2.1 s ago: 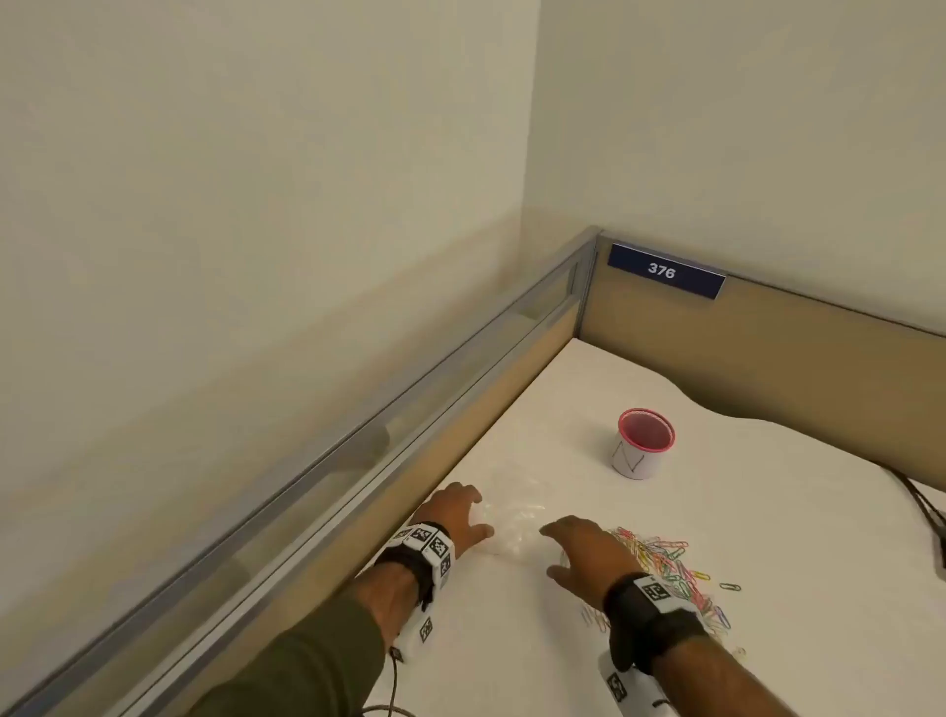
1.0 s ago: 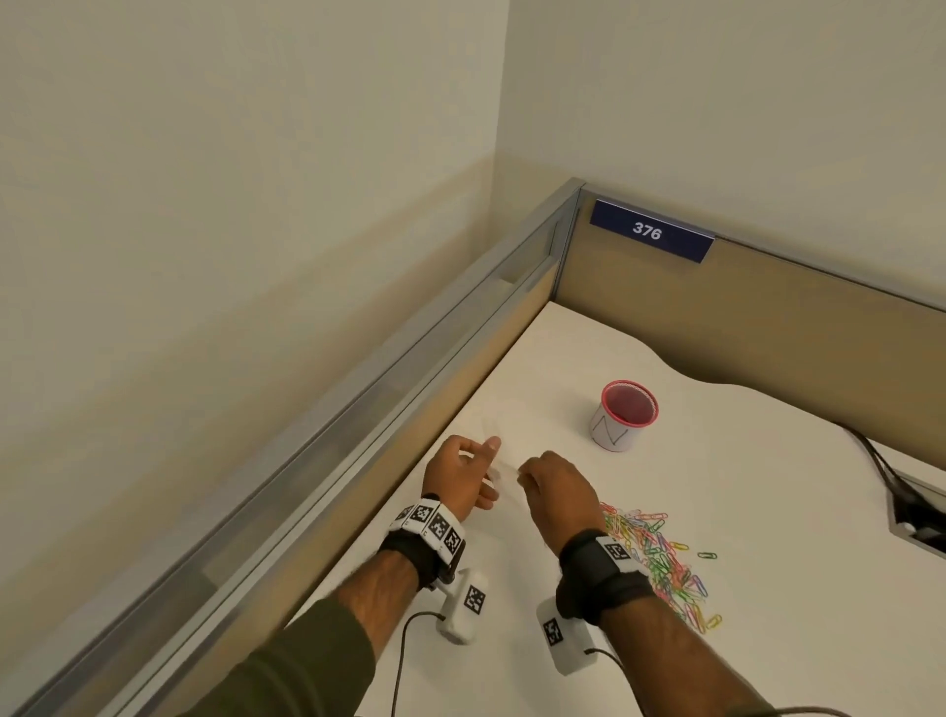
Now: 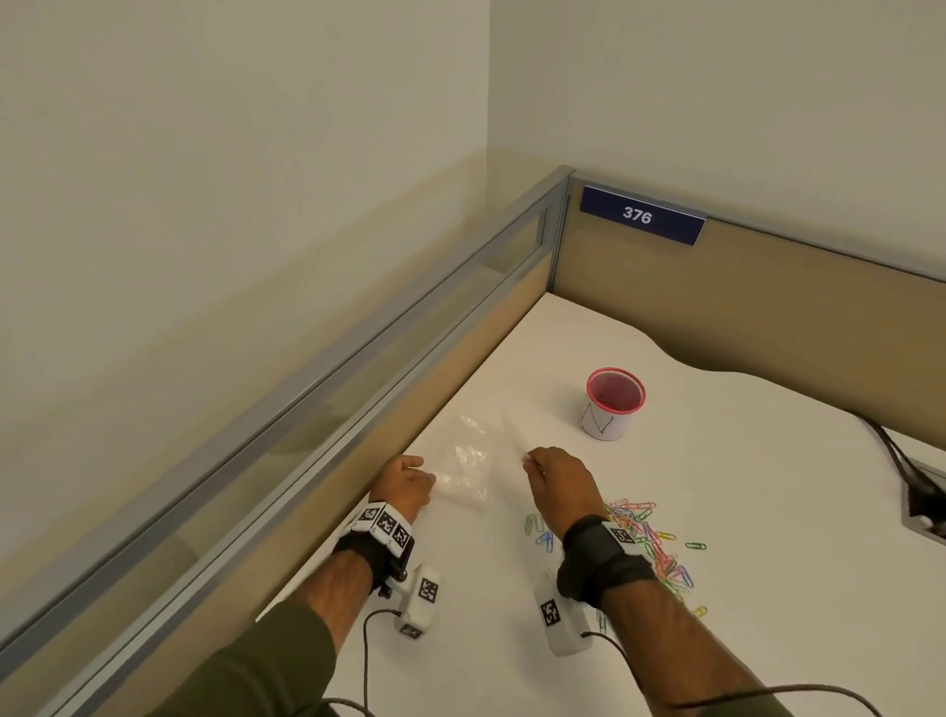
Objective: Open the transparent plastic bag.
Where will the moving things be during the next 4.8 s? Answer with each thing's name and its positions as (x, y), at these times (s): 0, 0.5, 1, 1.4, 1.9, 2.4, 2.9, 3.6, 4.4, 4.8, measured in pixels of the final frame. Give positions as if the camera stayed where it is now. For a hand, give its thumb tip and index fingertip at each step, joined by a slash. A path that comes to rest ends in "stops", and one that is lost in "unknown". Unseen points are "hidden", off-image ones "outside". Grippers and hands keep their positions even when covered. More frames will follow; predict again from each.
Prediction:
left hand: (426, 479)/(418, 465) (527, 475)/(529, 477) (525, 461)/(533, 470) (530, 467)/(537, 468) (527, 473)/(534, 471) (527, 473)/(530, 475) (533, 461)/(533, 470) (530, 482)/(524, 485) (560, 510)/(539, 426) (556, 505)/(539, 445)
right hand: (531, 459)/(529, 468) (538, 476)/(534, 487) (540, 470)/(536, 479) (542, 476)/(542, 480) (536, 478)/(538, 473) (542, 476)/(538, 473) (547, 470)/(540, 478) (556, 474)/(556, 477) (550, 467)/(553, 467) (552, 462)/(551, 463)

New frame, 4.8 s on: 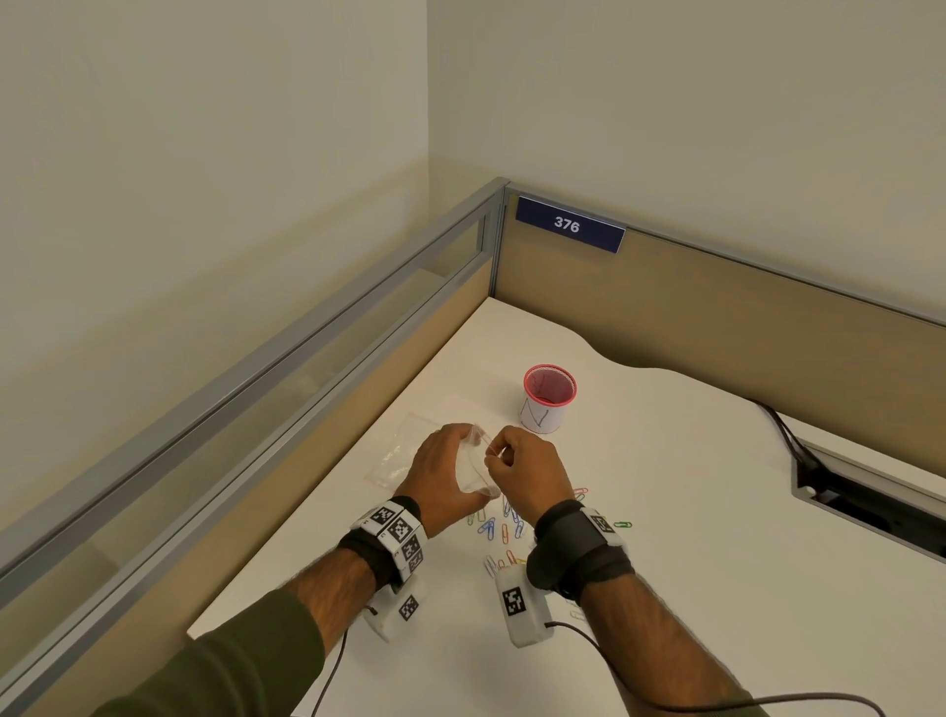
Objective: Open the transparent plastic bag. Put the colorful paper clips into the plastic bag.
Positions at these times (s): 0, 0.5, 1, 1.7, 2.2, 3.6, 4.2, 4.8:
transparent plastic bag: (420, 446) (419, 444) (417, 447) (441, 448) stops
small bunch of colorful paper clips: hidden hidden hidden hidden hidden (557, 509) (491, 433) hidden
right hand: (489, 450)/(488, 451) (462, 457)/(460, 462) (435, 452)/(449, 482) (576, 452)/(569, 444) (585, 529)/(586, 516) (568, 509)/(560, 514) (502, 434)/(495, 434) (588, 493)/(580, 485)

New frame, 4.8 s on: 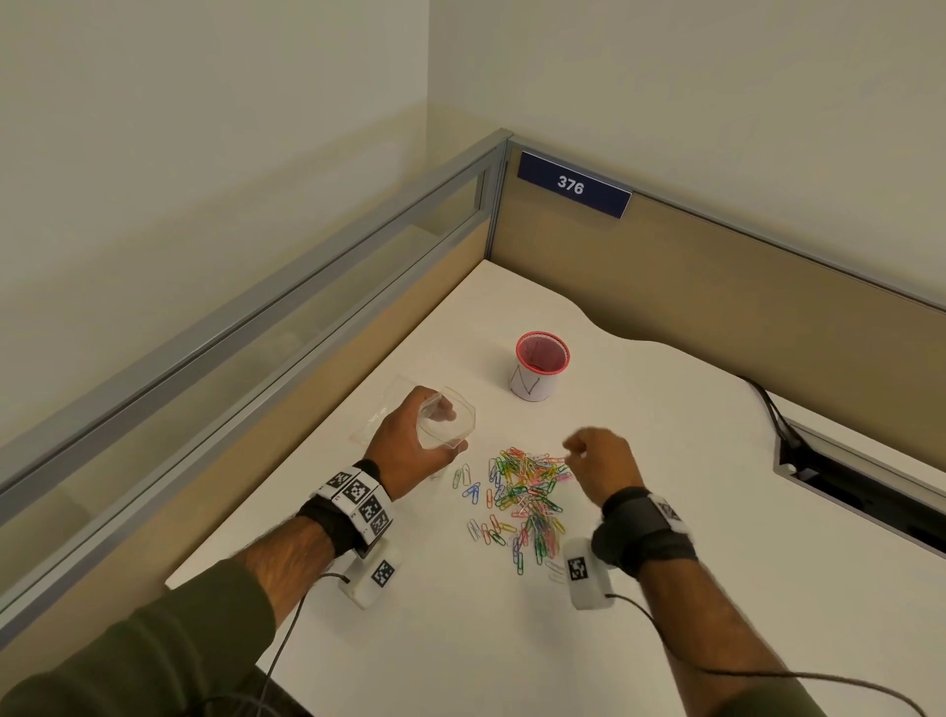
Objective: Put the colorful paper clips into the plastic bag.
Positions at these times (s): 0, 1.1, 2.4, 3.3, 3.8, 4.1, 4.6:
small bunch of colorful paper clips: hidden (526, 476) (520, 392) hidden hidden hidden hidden
small bunch of colorful paper clips: hidden hidden hidden hidden (533, 475) (549, 467) (491, 396)
left hand: (463, 445)/(444, 413) (459, 443)/(440, 410) (497, 446)/(481, 410) (459, 441)/(441, 408) (468, 448)/(452, 416) (475, 446)/(459, 413) (502, 446)/(486, 407)
right hand: (575, 462)/(568, 454) (528, 505)/(524, 490) (525, 392)/(523, 386) (556, 470)/(546, 459) (546, 481)/(541, 481) (559, 471)/(551, 474) (501, 394)/(496, 392)

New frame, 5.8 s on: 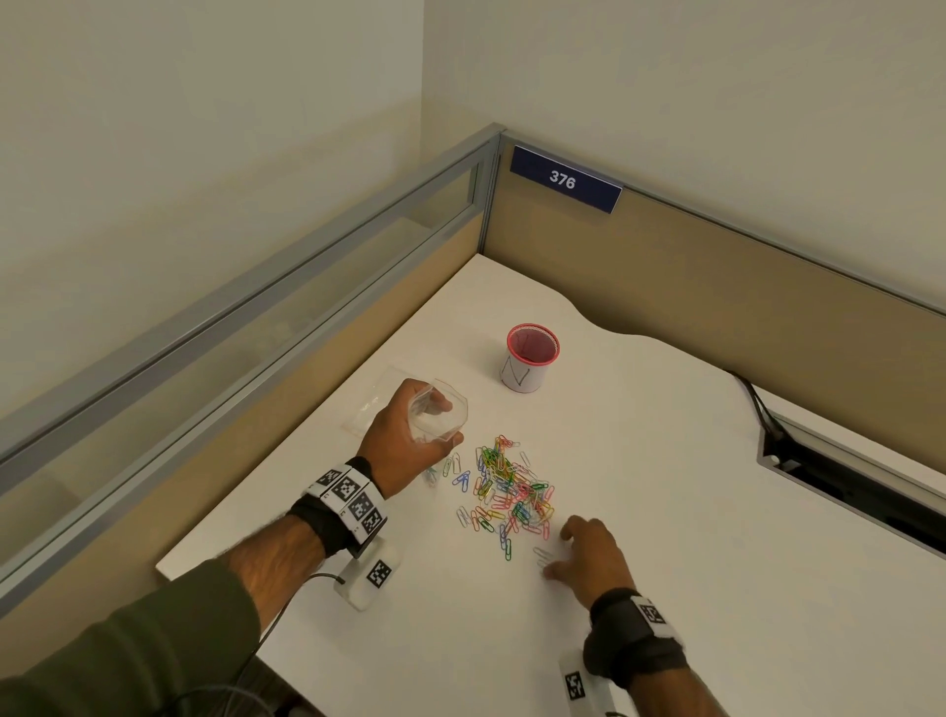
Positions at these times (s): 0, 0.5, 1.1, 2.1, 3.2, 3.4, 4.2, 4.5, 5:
small bunch of colorful paper clips: hidden hidden hidden hidden (526, 482) (536, 465) hidden hidden hidden
left hand: (457, 437)/(438, 406) (449, 432)/(430, 402) (462, 432)/(444, 403) (467, 433)/(450, 403) (459, 429)/(442, 398) (466, 432)/(448, 401) (467, 430)/(450, 399) (443, 417)/(426, 390) (453, 421)/(435, 391)
right hand: (546, 566)/(560, 539) (520, 487)/(530, 474) (537, 474)/(538, 475) (539, 409)/(537, 407) (540, 478)/(532, 482) (541, 452)/(536, 454) (526, 388)/(520, 383) (488, 472)/(491, 434) (504, 496)/(503, 463)

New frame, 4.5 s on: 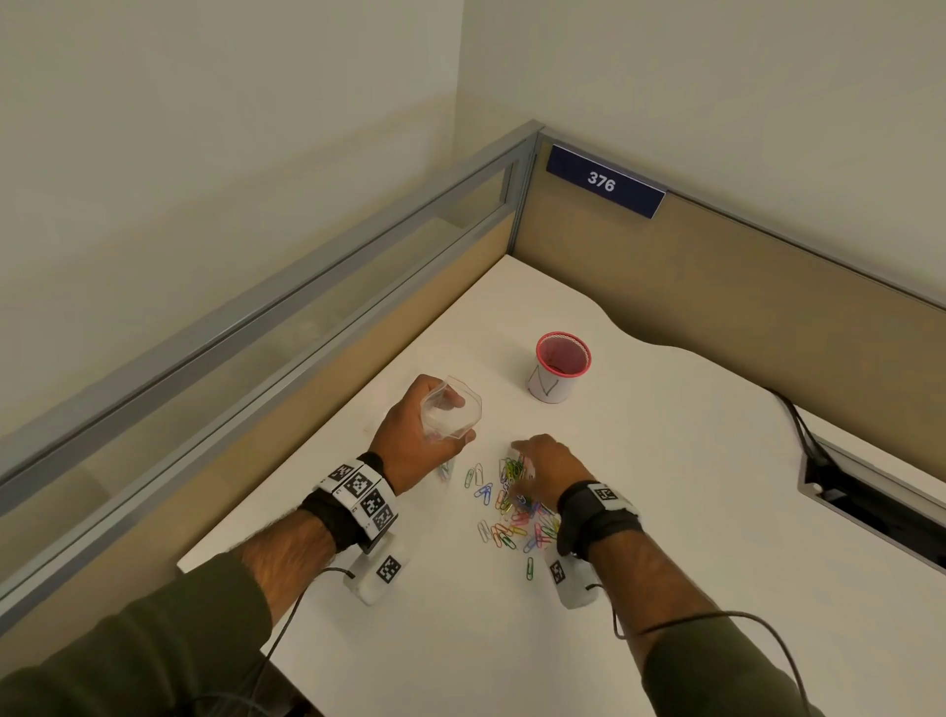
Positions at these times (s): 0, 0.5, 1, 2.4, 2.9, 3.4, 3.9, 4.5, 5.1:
small bunch of colorful paper clips: hidden hidden hidden hidden hidden (529, 494) (553, 498) (517, 406) hidden
left hand: (470, 432)/(453, 402) (480, 436)/(462, 403) (484, 436)/(467, 403) (481, 440)/(465, 408) (487, 440)/(469, 407) (487, 437)/(470, 403) (493, 439)/(477, 406) (517, 449)/(500, 409) (482, 441)/(467, 407)
right hand: (512, 488)/(516, 446) (528, 513)/(527, 477) (553, 479)/(547, 478) (572, 498)/(563, 484) (527, 548)/(547, 509) (530, 503)/(532, 492) (557, 490)/(554, 493) (518, 388)/(514, 383) (557, 449)/(548, 437)

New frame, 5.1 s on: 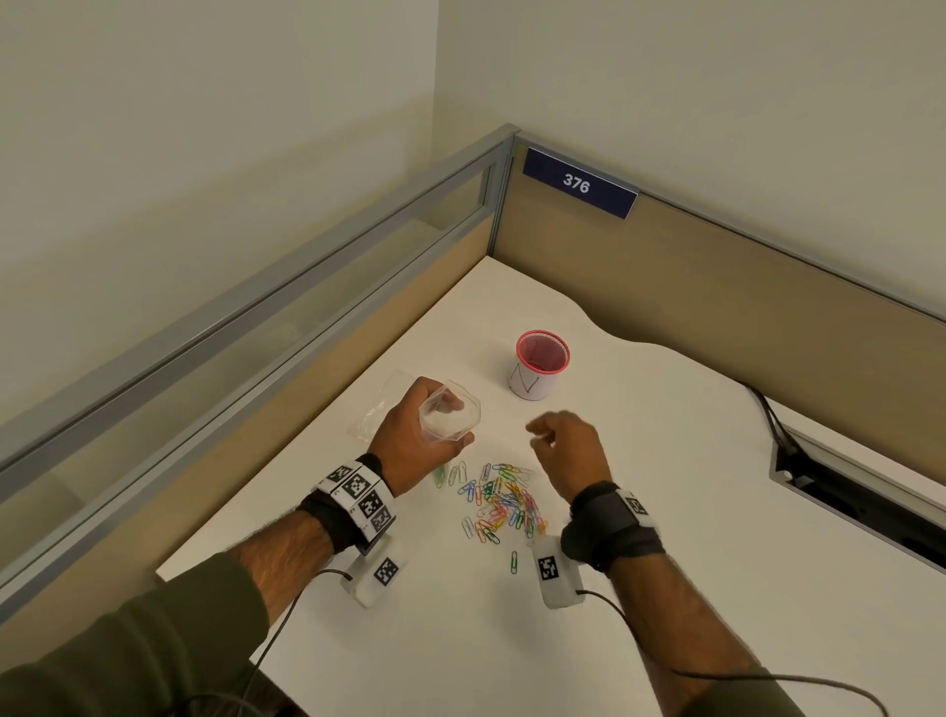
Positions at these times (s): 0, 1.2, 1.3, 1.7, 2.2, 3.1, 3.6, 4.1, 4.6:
small bunch of colorful paper clips: hidden hidden hidden (526, 496) (519, 490) (483, 430) hidden hidden hidden
left hand: (464, 437)/(449, 404) (456, 435)/(439, 402) (456, 434)/(439, 401) (460, 436)/(442, 404) (466, 439)/(448, 407) (491, 445)/(474, 409) (468, 442)/(451, 408) stops
right hand: (538, 443)/(529, 432) (504, 521)/(528, 483) (499, 541)/(525, 485) (519, 510)/(529, 486) (528, 493)/(526, 495) (484, 404)/(482, 393) (556, 499)/(551, 492) (490, 505)/(495, 483) (515, 530)/(501, 497)

